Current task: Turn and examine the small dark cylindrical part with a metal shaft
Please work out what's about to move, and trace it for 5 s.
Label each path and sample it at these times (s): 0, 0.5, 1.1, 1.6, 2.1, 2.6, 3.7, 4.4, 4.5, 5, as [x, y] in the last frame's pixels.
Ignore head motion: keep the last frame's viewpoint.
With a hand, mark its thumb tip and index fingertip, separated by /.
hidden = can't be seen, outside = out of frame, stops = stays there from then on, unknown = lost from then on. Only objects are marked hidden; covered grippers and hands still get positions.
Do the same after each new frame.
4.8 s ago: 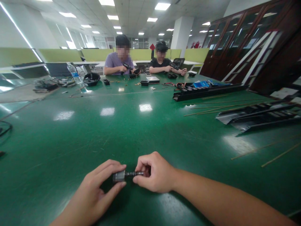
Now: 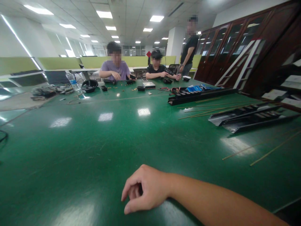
small dark cylindrical part with metal shaft: hidden hidden [117, 175] [120, 179] stops
right hand: [124, 224]/[121, 204] [122, 214]/[123, 199] [126, 186]/[124, 169] [129, 187]/[124, 175] [128, 185]/[125, 180] [127, 186]/[125, 181] [128, 188]/[128, 182] stops

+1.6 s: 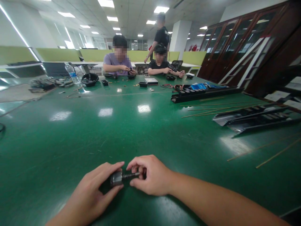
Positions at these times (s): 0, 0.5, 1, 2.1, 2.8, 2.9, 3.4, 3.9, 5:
left hand: [119, 184]/[124, 166] [121, 185]/[124, 168] [122, 185]/[126, 170] [121, 185]/[124, 177] stops
right hand: [133, 186]/[127, 174] [131, 184]/[129, 178] [131, 186]/[129, 180] [131, 187]/[131, 180] stops

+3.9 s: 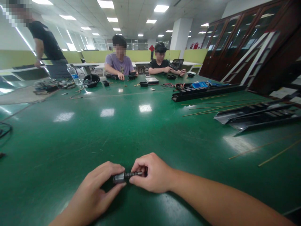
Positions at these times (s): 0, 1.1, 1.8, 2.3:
small dark cylindrical part with metal shaft: [125, 177] [124, 177] [123, 175] [120, 173]
left hand: [121, 182]/[124, 174] [121, 182]/[125, 173] [119, 182]/[122, 172] [115, 181]/[118, 169]

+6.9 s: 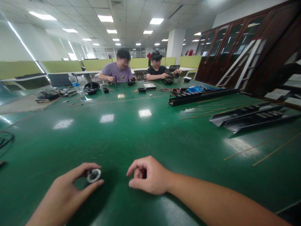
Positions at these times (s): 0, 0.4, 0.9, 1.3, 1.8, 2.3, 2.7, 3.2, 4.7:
small dark cylindrical part with metal shaft: [94, 175] [124, 170] [124, 173] [127, 174] [128, 177] [130, 180] [129, 180] [128, 179] [126, 178]
left hand: [107, 183]/[104, 169] [125, 177]/[128, 162] [124, 179]/[123, 171] [126, 180]/[125, 172] [127, 186]/[127, 175] [127, 187]/[129, 176] [126, 188]/[128, 175] [127, 187]/[127, 175] [123, 187]/[123, 172]
right hand: [129, 187]/[128, 179] [136, 179]/[130, 163] [135, 181]/[129, 168] [134, 180]/[130, 173] [132, 183]/[131, 179] stops

